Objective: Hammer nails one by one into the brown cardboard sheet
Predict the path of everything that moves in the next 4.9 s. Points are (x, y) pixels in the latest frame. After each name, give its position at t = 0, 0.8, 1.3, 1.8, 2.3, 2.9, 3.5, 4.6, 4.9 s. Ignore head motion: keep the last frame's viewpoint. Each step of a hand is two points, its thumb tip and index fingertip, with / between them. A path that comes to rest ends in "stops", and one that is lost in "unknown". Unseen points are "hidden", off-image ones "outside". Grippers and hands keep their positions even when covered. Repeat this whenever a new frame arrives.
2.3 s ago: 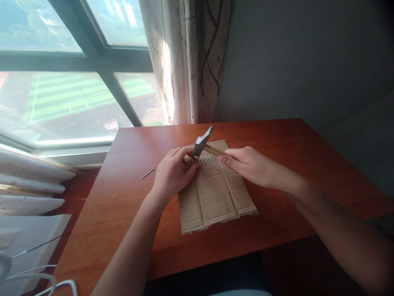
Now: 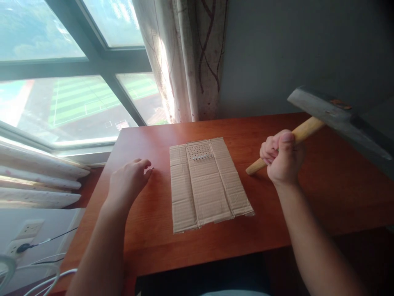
hammer with wooden handle: (310, 127) (307, 128) (307, 128) (307, 129) (305, 129) (222, 142) (203, 142) (204, 149) (202, 151)
left hand: (151, 169)/(150, 169) (187, 156)/(185, 155) (187, 157)/(186, 157) (188, 158)/(186, 157) (188, 158)/(187, 157) (187, 158)/(188, 158) (186, 158)/(188, 157) (187, 161)/(189, 155) (187, 163)/(188, 154)
right hand: (287, 132)/(281, 152) (282, 134)/(279, 154) (282, 134)/(278, 153) (282, 135)/(278, 153) (280, 135)/(277, 154) (221, 152)/(238, 160) (206, 150)/(228, 163) (207, 154)/(230, 168) (206, 156)/(227, 170)

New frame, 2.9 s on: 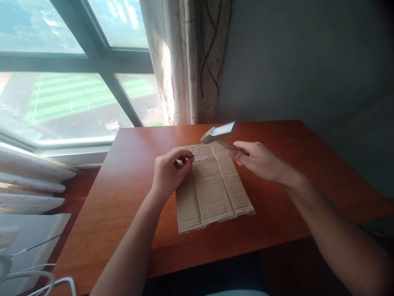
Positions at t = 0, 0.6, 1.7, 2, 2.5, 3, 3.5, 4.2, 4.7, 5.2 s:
hammer with wooden handle: (227, 145) (211, 144) (211, 150) (209, 153) (207, 154) (206, 156) (244, 138) (247, 150) (239, 150) (237, 151)
right hand: (226, 154)/(241, 162) (215, 151)/(233, 165) (214, 155)/(234, 169) (212, 158)/(231, 171) (211, 158)/(230, 171) (210, 161)/(229, 173) (240, 147)/(241, 152) (244, 154)/(247, 156) (236, 154)/(239, 155) (233, 154)/(237, 155)

